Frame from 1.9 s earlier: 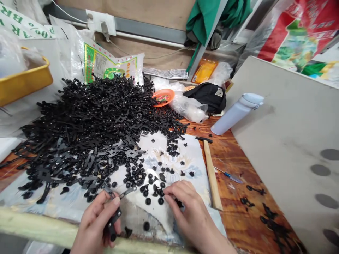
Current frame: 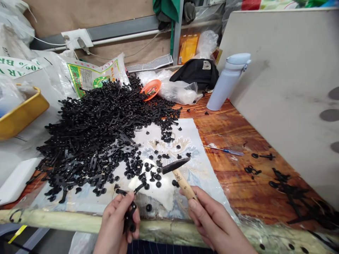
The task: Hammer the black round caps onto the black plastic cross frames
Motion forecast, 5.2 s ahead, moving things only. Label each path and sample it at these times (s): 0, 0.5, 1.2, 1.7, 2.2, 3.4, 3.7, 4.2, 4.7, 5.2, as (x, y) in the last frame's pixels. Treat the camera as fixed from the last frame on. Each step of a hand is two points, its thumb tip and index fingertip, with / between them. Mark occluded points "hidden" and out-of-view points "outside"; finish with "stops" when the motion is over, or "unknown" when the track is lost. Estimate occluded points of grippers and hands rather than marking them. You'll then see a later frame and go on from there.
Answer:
wooden-handled hammer: (190, 195) (187, 197) (167, 191) (165, 196) (169, 181) (148, 178) stops
black plastic cross frame: (130, 201) (132, 201) (128, 200) (128, 198) (129, 195) (127, 193) stops
left hand: (137, 189)/(130, 209) (139, 191)/(132, 208) (135, 191)/(128, 207) (136, 187)/(127, 201) (136, 186)/(127, 199) (135, 185)/(126, 197) (133, 184)/(125, 197) (136, 184)/(126, 197) stops
right hand: (189, 198)/(186, 209) (190, 208)/(178, 192) (180, 202)/(161, 180) (182, 201)/(162, 181) (163, 192)/(156, 184) (152, 189)/(150, 189) stops

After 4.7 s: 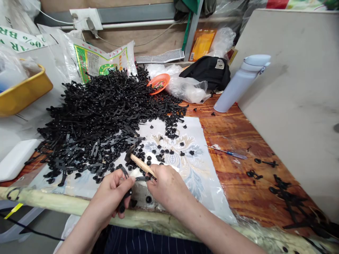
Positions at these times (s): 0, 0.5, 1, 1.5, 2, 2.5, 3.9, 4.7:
wooden-handled hammer: (149, 171) (150, 170) (149, 170) (149, 171) (172, 186) (181, 185) (152, 170) (170, 182)
left hand: (137, 175)/(127, 185) (138, 176)/(129, 184) (137, 174)/(128, 185) (137, 175)/(129, 184) (137, 177)/(129, 181) (137, 178)/(129, 180) stops
right hand: (155, 181)/(150, 181) (155, 182)/(151, 181) (154, 181)/(152, 182) (152, 183)/(147, 175) (185, 199)/(169, 178) (190, 198)/(173, 173) (155, 182)/(153, 184) (177, 191)/(166, 174)

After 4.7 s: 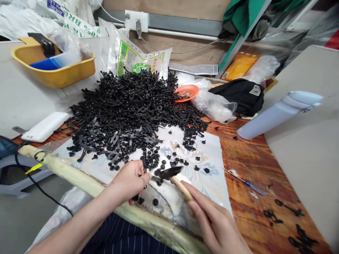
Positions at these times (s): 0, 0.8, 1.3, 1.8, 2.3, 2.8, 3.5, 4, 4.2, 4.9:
wooden-handled hammer: (185, 191) (183, 197) (198, 196) (181, 195) (209, 192) (193, 203) (198, 197) (198, 195) (198, 195) (206, 203)
black plastic cross frame: (146, 177) (146, 178) (146, 176) (151, 180) (158, 184) (161, 196) (164, 203) stops
black round cap: (159, 182) (159, 183) (159, 183) (164, 189) (170, 197) (172, 221) (172, 232) (170, 232) stops
right hand: (192, 203)/(182, 182) (199, 211)/(185, 187) (200, 210)/(188, 183) (195, 208)/(181, 184) (215, 203)/(202, 182) (204, 214)/(190, 190) (210, 210)/(196, 188) (209, 209)/(195, 189) (209, 210)/(195, 189) (217, 221)/(204, 191)

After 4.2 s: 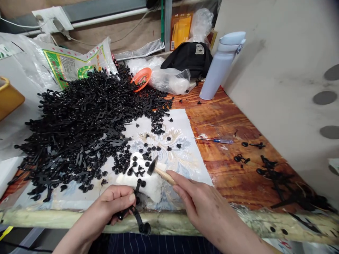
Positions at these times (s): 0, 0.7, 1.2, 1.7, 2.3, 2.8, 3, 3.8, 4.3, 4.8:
wooden-handled hammer: (168, 178) (169, 185) (159, 194) (161, 180) (146, 172) (145, 172) (145, 171) (144, 172) (157, 178) (158, 191)
black round cap: (146, 229) (146, 231) (142, 234) (142, 232) (142, 230) (142, 230) (141, 230) (141, 230) (139, 232) (134, 233)
left hand: (138, 193)/(129, 210) (141, 196)/(129, 211) (140, 200)/(127, 213) (138, 198)/(128, 213) (139, 194)/(131, 210) (139, 194)/(131, 210) (139, 194)/(130, 210) (137, 196)/(126, 209) (140, 198)/(125, 209) (135, 199)/(124, 209)
right hand: (179, 188)/(167, 173) (183, 196)/(166, 174) (178, 203)/(158, 181) (163, 193)/(155, 186) (151, 186)/(148, 185) (151, 186)/(147, 185) (151, 186)/(147, 185) (149, 186)/(147, 184) (163, 190)/(151, 169) (180, 197)/(159, 174)

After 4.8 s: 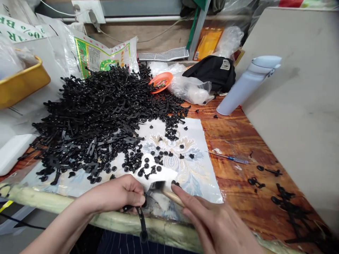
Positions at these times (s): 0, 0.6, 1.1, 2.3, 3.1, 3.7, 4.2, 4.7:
wooden-handled hammer: (176, 198) (188, 197) (196, 168) (230, 184) (230, 184) (190, 195) (175, 199) (196, 200)
black plastic cross frame: (139, 207) (139, 205) (140, 204) (139, 199) (141, 204) (141, 206) stops
left hand: (146, 201)/(135, 208) (145, 201)/(134, 208) (147, 201)/(133, 206) (145, 193)/(137, 206) (149, 199)/(133, 205) (150, 201)/(136, 208) (143, 202)/(136, 208) (142, 202)/(133, 208)
right hand: (199, 208)/(179, 181) (198, 211)/(179, 182) (201, 178)/(192, 160) (156, 186)/(155, 190) (174, 180)/(172, 173) (201, 203)/(186, 178) (199, 214)/(179, 185) (203, 213)/(183, 183)

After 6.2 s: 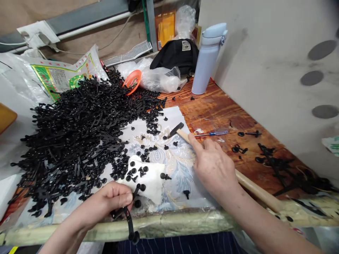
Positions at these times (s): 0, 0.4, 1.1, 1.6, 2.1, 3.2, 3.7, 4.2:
wooden-handled hammer: (217, 162) (218, 163) (218, 163) (218, 163) (218, 163) (169, 190) hidden hidden
black plastic cross frame: (128, 207) (130, 207) (129, 205) (129, 204) (131, 207) (129, 211) (129, 215) (130, 212)
left hand: (137, 195)/(127, 214) (136, 194)/(128, 213) (133, 195)/(128, 213) (133, 193)/(129, 212) (138, 196)/(128, 214) (136, 200)/(124, 214) (134, 202)/(126, 218) (134, 202)/(129, 215)
right hand: (201, 151)/(191, 135) (149, 186)/(145, 189) (145, 188)/(143, 189) (144, 187)/(143, 188) (146, 187)/(143, 189) (181, 198)/(164, 176) unknown

